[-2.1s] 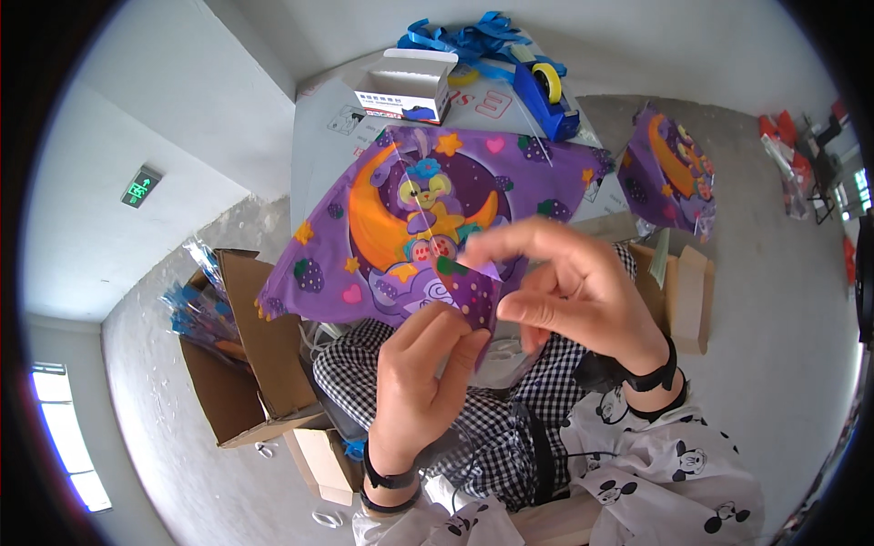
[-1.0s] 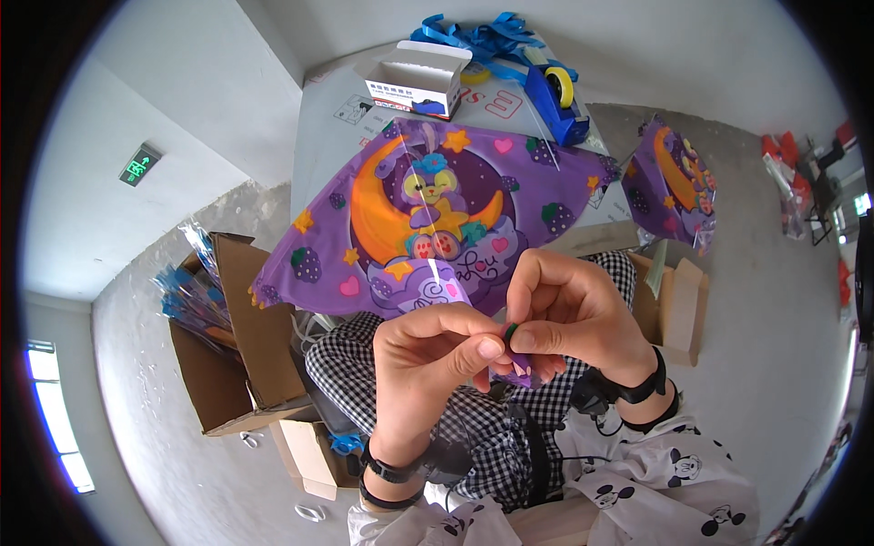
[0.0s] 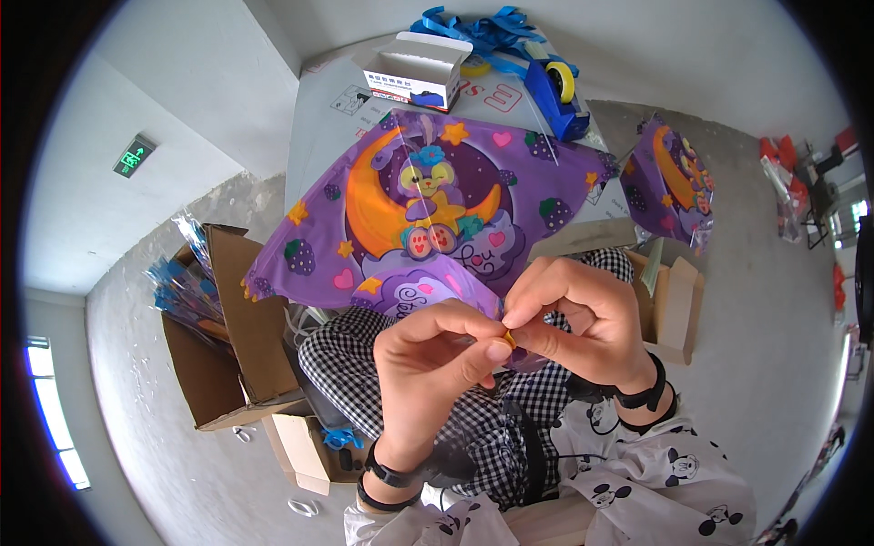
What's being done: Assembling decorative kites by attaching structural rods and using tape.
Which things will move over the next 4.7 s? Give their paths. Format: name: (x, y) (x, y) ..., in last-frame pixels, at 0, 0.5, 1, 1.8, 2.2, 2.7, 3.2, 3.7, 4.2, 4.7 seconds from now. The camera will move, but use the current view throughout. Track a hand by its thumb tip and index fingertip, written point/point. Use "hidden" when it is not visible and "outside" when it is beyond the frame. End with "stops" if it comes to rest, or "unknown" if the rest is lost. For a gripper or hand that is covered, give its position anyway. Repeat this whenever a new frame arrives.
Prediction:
purple cartoon kite sheet: (444, 284) (440, 288) (436, 290) (430, 301) stops
left hand: (496, 341)/(497, 328) (492, 345)/(483, 327) (489, 340)/(482, 326) (487, 349)/(485, 332) (503, 357)/(492, 332) (497, 348)/(490, 327) (497, 349)/(491, 332) (496, 349)/(489, 335) (492, 351)/(487, 337) (485, 351)/(479, 337)
right hand: (514, 335)/(515, 320) (517, 327)/(501, 318) (513, 329)/(503, 313) (519, 343)/(510, 323) (519, 333)/(517, 314) (522, 346)/(517, 328) (514, 353)/(515, 323) (514, 339)/(513, 325) (514, 340)/(511, 327) (513, 353)/(512, 331)

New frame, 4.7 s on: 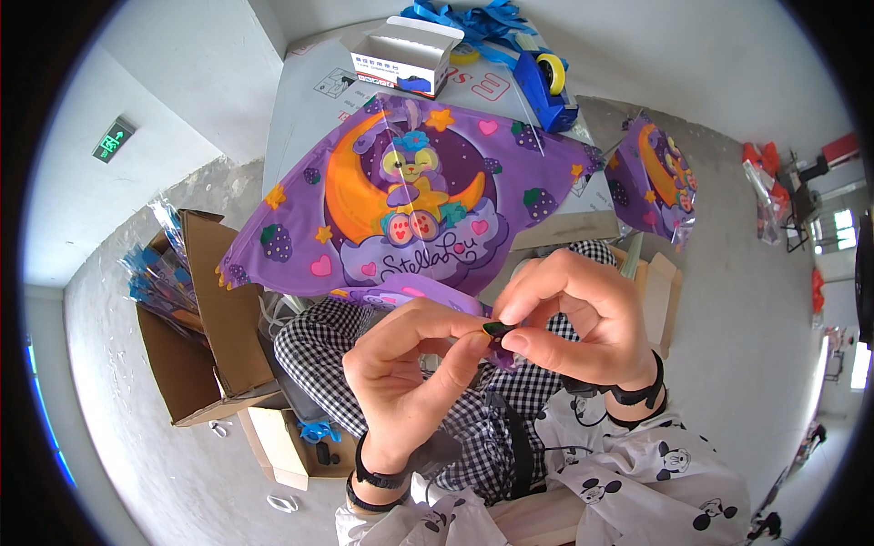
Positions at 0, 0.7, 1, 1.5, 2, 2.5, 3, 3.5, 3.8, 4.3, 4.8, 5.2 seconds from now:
purple cartoon kite sheet: (421, 291) (419, 290) (421, 289) (418, 279) (434, 275) (470, 244) (457, 188) (448, 200) (445, 205) (441, 199) (435, 175) (451, 157)
left hand: (479, 342)/(473, 326) (480, 341)/(477, 321) (481, 338)/(476, 313) (474, 315)/(459, 320) (478, 315)/(459, 317) (195, 315)/(214, 298) (191, 246)/(200, 247) (207, 250)/(215, 254) (193, 259)/(199, 261) (168, 79)/(200, 72) (260, 321)/(282, 175) (337, 297)/(345, 251)
right hand: (511, 344)/(511, 320) (500, 345)/(507, 329) (503, 327)/(504, 312) (493, 320)/(486, 286) (481, 317)/(479, 281) (654, 139)/(646, 138) (672, 174)/(670, 174) (655, 178)/(651, 182) (660, 156)/(658, 159) (502, 126)/(492, 3) outside outside

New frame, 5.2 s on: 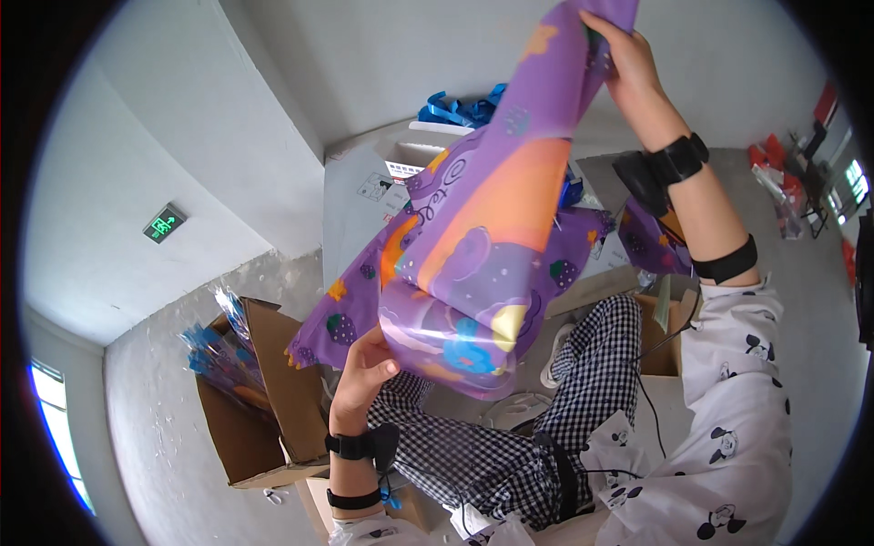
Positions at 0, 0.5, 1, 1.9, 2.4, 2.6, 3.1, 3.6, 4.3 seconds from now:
purple cartoon kite sheet: (478, 259) (500, 240) (487, 283) (503, 287) (518, 293) (520, 290) (510, 288) (512, 287) (513, 281)
left hand: (406, 366)/(408, 332) (352, 314)/(343, 271) (383, 292)/(386, 289) (411, 315)/(408, 318) (422, 302)/(417, 301) (425, 307)/(419, 310) (413, 304)/(405, 304) (510, 315)/(508, 289) (511, 314)/(515, 289)
right hand: (585, 13)/(579, 13) (680, 51)/(675, 49) (534, 106)/(537, 114) (579, 241)/(584, 224) (592, 237)/(597, 227) (591, 230)/(594, 219) (545, 290)/(541, 274) (544, 300)/(546, 273) (535, 299)/(535, 279)

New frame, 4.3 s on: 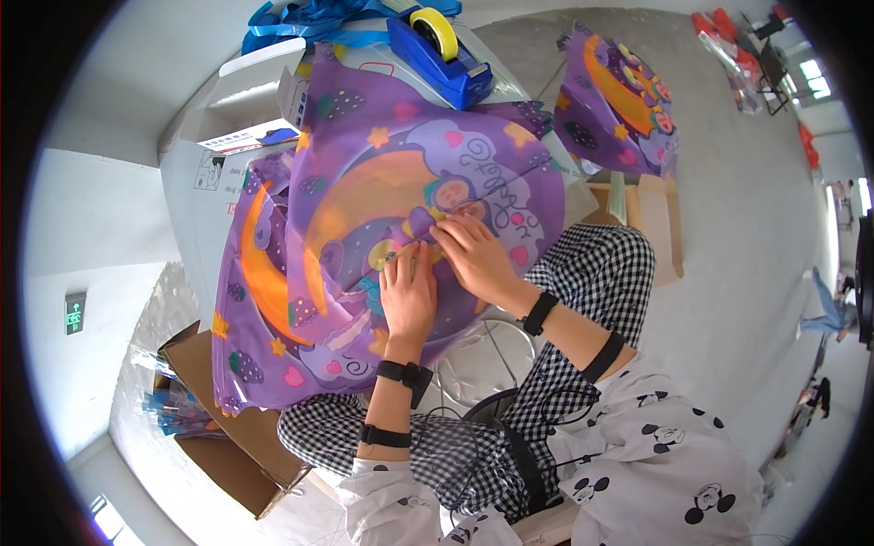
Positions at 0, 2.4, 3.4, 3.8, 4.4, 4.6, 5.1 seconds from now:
left hand: (424, 277)/(421, 243) (441, 276)/(432, 237) (347, 316)/(324, 292) (346, 316)/(327, 291) (341, 318)/(323, 293) (340, 317)/(322, 293) (345, 318)/(310, 299)
right hand: (452, 250)/(444, 225) (448, 264)/(447, 222) (450, 246)/(454, 206) (417, 271)/(425, 232) (501, 209)/(515, 180) (517, 197)/(536, 170) (524, 191)/(570, 157)

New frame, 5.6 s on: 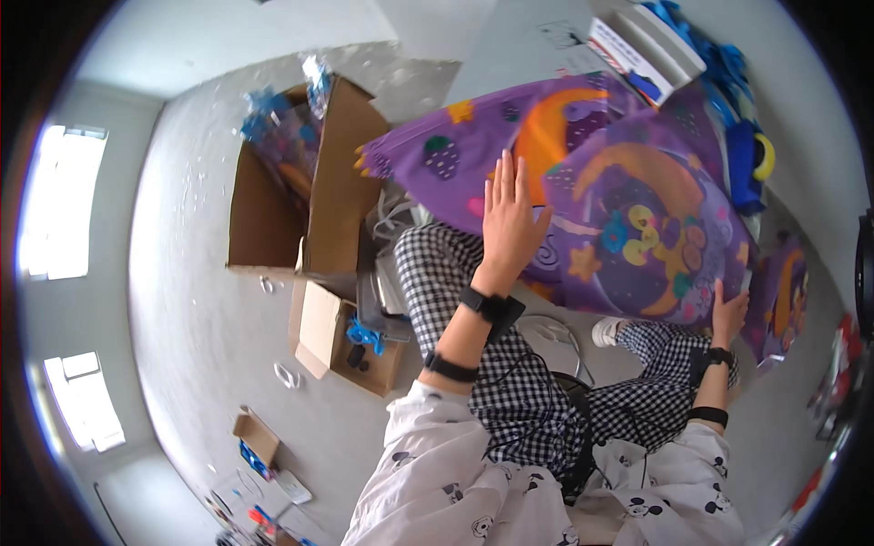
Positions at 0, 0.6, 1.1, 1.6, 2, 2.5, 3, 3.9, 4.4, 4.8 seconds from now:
thin white kite rod: hidden hidden hidden hidden (739, 136) (726, 205) (637, 208) hidden hidden (726, 208)
left hand: (547, 208)/(520, 160) (384, 261)/(367, 236) (475, 277)/(474, 251) (470, 279)/(470, 257) (479, 276)/(479, 252) (486, 273)/(486, 249) (433, 287)/(427, 262) (397, 374)/(393, 370) (419, 291)/(417, 289) (431, 222)/(429, 220)
right hand: (715, 280)/(746, 288) (738, 285)/(750, 287) (722, 180)/(723, 180) (719, 153)/(721, 154) (743, 131)/(745, 133) (727, 229)/(724, 231) (636, 228)/(633, 231) (747, 182)/(747, 173) (744, 257)/(739, 242) (746, 291)/(743, 278)

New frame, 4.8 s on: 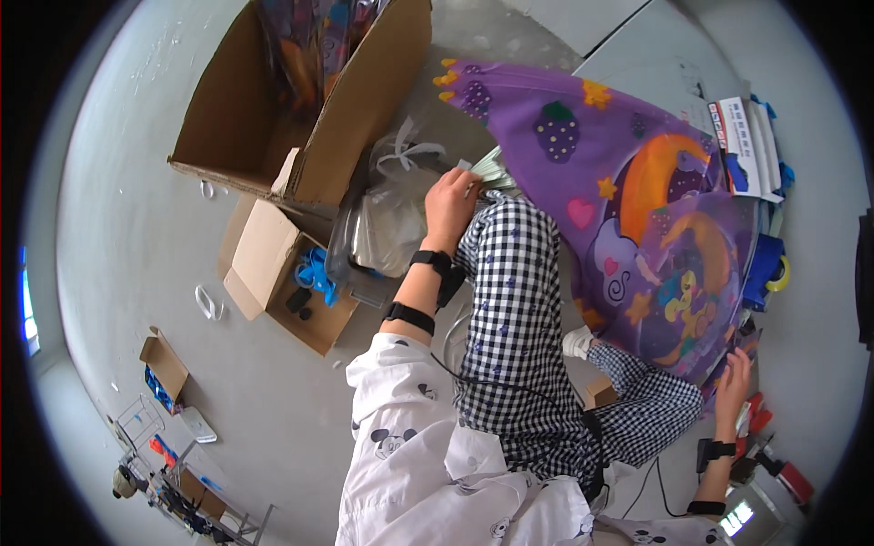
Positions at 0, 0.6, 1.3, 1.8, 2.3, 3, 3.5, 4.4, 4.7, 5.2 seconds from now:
thin white kite rod: (742, 300) (748, 334) (712, 354) (698, 344) (697, 340) (695, 338) (694, 337) (695, 336) (695, 335) (743, 385)
left hand: (480, 184)/(479, 181) (482, 181)/(486, 172) (767, 174)/(762, 170) (705, 137)/(694, 126) (724, 158)/(709, 147) (733, 166)/(720, 161) (737, 170)/(724, 165) (735, 165)/(722, 165) (725, 157)/(712, 154) (784, 250)/(788, 248)
right hand: (730, 369)/(731, 358) (712, 391)/(719, 380) (704, 370)/(700, 369) (693, 361)/(689, 360) (694, 357)/(689, 357) (691, 355)/(686, 353) (689, 355)/(684, 351) (690, 352)/(686, 349) (691, 352)/(686, 350) (737, 392)/(739, 386)

